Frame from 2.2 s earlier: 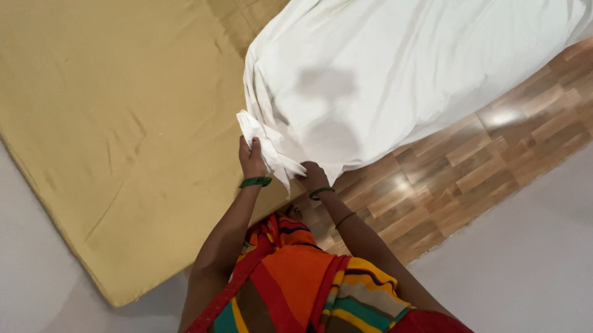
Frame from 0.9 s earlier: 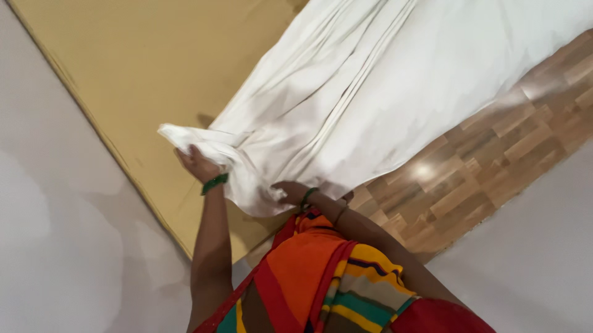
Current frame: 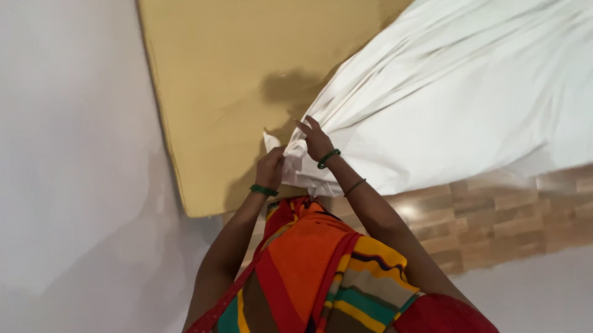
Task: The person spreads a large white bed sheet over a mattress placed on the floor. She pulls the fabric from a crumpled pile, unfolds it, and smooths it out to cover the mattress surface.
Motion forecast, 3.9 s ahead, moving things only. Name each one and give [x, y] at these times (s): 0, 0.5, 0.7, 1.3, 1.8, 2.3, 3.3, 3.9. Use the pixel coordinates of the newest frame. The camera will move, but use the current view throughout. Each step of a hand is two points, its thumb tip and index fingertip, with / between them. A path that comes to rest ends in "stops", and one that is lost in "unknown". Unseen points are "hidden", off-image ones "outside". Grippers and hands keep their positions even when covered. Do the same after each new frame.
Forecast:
white bed sheet: [459, 102] [426, 92] [413, 83] [404, 92] [401, 83] [395, 72] [396, 91] [407, 90]
left hand: [281, 157]/[286, 146] [186, 143]/[190, 136] [179, 139]/[185, 135] [198, 129]/[199, 129] [271, 116]/[266, 111] [234, 116]/[229, 108] [267, 105]/[267, 114] [260, 97]/[259, 99]
right hand: [308, 139]/[299, 123] [289, 86]/[292, 75] [280, 70]/[283, 62] [269, 90]/[267, 81] [269, 110]/[268, 102] [292, 90]/[289, 86] [286, 106]/[286, 102] [293, 95]/[287, 81]

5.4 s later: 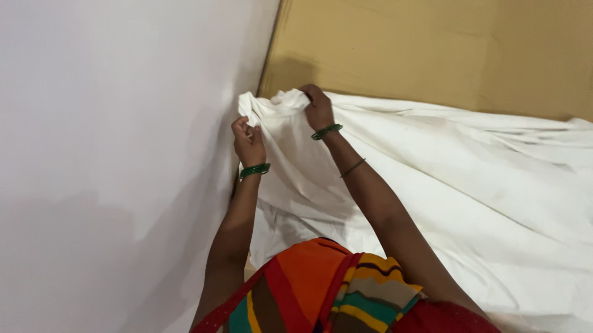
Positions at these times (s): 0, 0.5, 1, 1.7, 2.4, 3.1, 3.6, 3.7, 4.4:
white bed sheet: [445, 199] [415, 177] [408, 165] [408, 178] [400, 194] [399, 204] [405, 203] [414, 206] [416, 216]
left hand: [258, 126]/[246, 118] [273, 120]/[268, 109] [282, 165]/[274, 153] [237, 146]/[235, 145] [257, 172]/[254, 164] [239, 218]/[238, 214] [224, 209]/[222, 206] [236, 216]/[230, 212] [238, 226]/[239, 223]
right hand: [305, 99]/[301, 90] [281, 126]/[289, 100] [282, 76]/[276, 70] [272, 105]/[274, 83] [256, 160]/[254, 158] [243, 137]/[241, 126] [287, 196]/[286, 188] [300, 210]/[298, 204] [297, 250]/[295, 239]

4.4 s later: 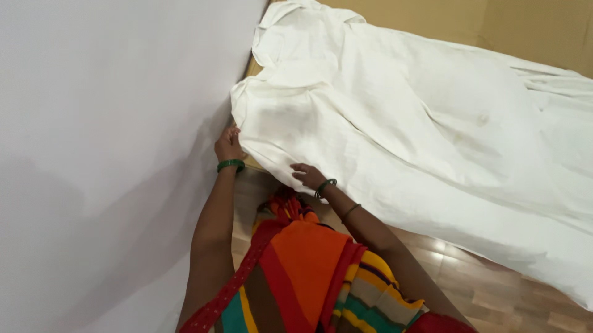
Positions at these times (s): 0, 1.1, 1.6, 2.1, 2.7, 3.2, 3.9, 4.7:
white bed sheet: [426, 134] [402, 144] [398, 145] [395, 148] [394, 147] [398, 146] [405, 149] [430, 140]
left hand: [236, 131]/[238, 128] [231, 144]/[216, 126] [218, 138]/[200, 114] [213, 142]/[199, 117] [236, 135]/[211, 115] [231, 142]/[214, 117] [240, 152]/[244, 146] [201, 121]/[205, 118]
right hand: [293, 174]/[291, 166] [263, 186]/[265, 175] [292, 177]/[297, 163] [311, 161]/[313, 158] [253, 179]/[269, 157] [281, 169]/[287, 174] [254, 173]/[267, 157] [368, 168]/[361, 174]

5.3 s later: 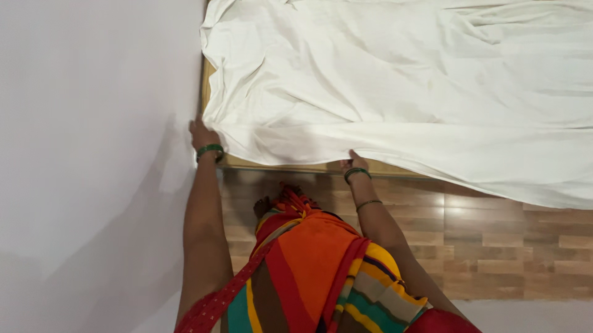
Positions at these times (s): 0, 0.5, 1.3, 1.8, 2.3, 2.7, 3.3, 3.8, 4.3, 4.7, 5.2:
white bed sheet: [408, 83] [419, 91] [440, 99] [436, 95] [452, 88] [467, 94] [469, 96] [467, 108] [482, 117] [503, 108] [516, 108]
left hand: [208, 131]/[200, 113] [334, 169]/[334, 155] [304, 163]/[304, 161] [308, 166]/[305, 162] [401, 159]/[403, 145] [421, 174]/[417, 168] [401, 182]/[399, 173] [396, 199]/[391, 191] [459, 197]/[458, 184] [495, 189]/[491, 183] [479, 174]/[477, 172]
right hand: [351, 147]/[349, 150] [345, 152]/[346, 159] [417, 156]/[414, 163] [421, 147]/[420, 156] [420, 150]/[421, 156] [443, 156]/[441, 160] [487, 162]/[478, 166] [488, 166]/[483, 168] [483, 172]/[486, 178] [498, 177]/[502, 180] [557, 160]/[548, 163]

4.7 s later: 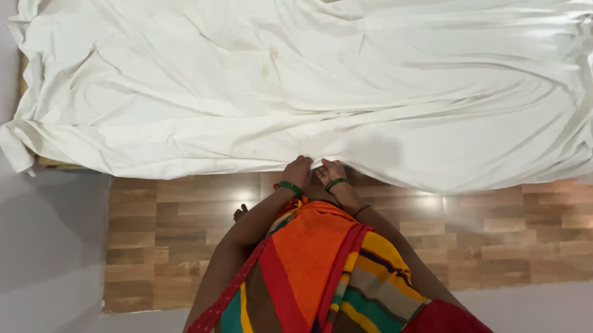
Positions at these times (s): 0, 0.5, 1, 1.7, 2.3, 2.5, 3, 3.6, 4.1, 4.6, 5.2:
white bed sheet: [306, 83] [319, 81] [318, 83] [323, 87] [321, 96] [325, 94] [376, 89] [396, 85] [404, 89] [403, 89] [399, 88]
left hand: [311, 171]/[309, 164] [290, 155]/[286, 154] [319, 167]/[318, 153] [341, 164]/[340, 161] [326, 171]/[325, 170] [325, 170]/[323, 169] [409, 165]/[404, 152] [390, 154]/[386, 154] [428, 167]/[428, 150] [430, 160]/[427, 159] [409, 156]/[407, 156]
right hand: [322, 158]/[328, 162] [384, 135]/[379, 140] [375, 134]/[371, 140] [363, 147]/[360, 150] [407, 157]/[401, 155] [406, 154]/[400, 156] [408, 150]/[407, 154] [461, 135]/[459, 142] [447, 144]/[444, 150] [446, 143]/[439, 148] [487, 151]/[480, 155]

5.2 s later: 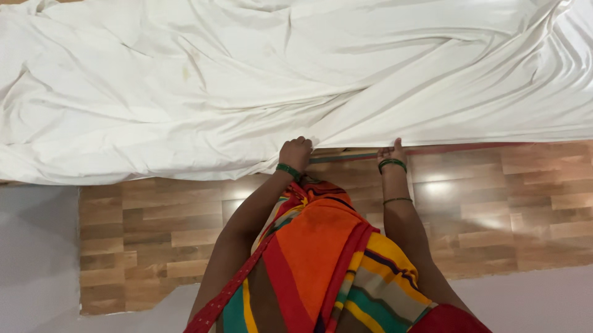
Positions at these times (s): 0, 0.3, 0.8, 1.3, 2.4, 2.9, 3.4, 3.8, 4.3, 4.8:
white bed sheet: [292, 79] [305, 74] [347, 68] [360, 65] [372, 62] [409, 64] [428, 59] [432, 61] [431, 67] [428, 74]
left hand: [310, 149]/[307, 149] [320, 145]/[316, 141] [402, 149]/[398, 136] [394, 135]/[388, 137] [412, 144]/[412, 133] [451, 133]/[449, 131] [450, 132]/[450, 127] [494, 135]/[492, 117] [495, 134]/[489, 134] [477, 155]/[473, 154]
right hand: [401, 136]/[394, 141] [403, 125]/[397, 133] [407, 123]/[409, 131] [453, 109]/[451, 119] [444, 120]/[442, 129] [457, 122]/[458, 128] [512, 98]/[510, 107] [505, 110]/[504, 120] [547, 113]/[536, 116] [545, 134]/[536, 135]

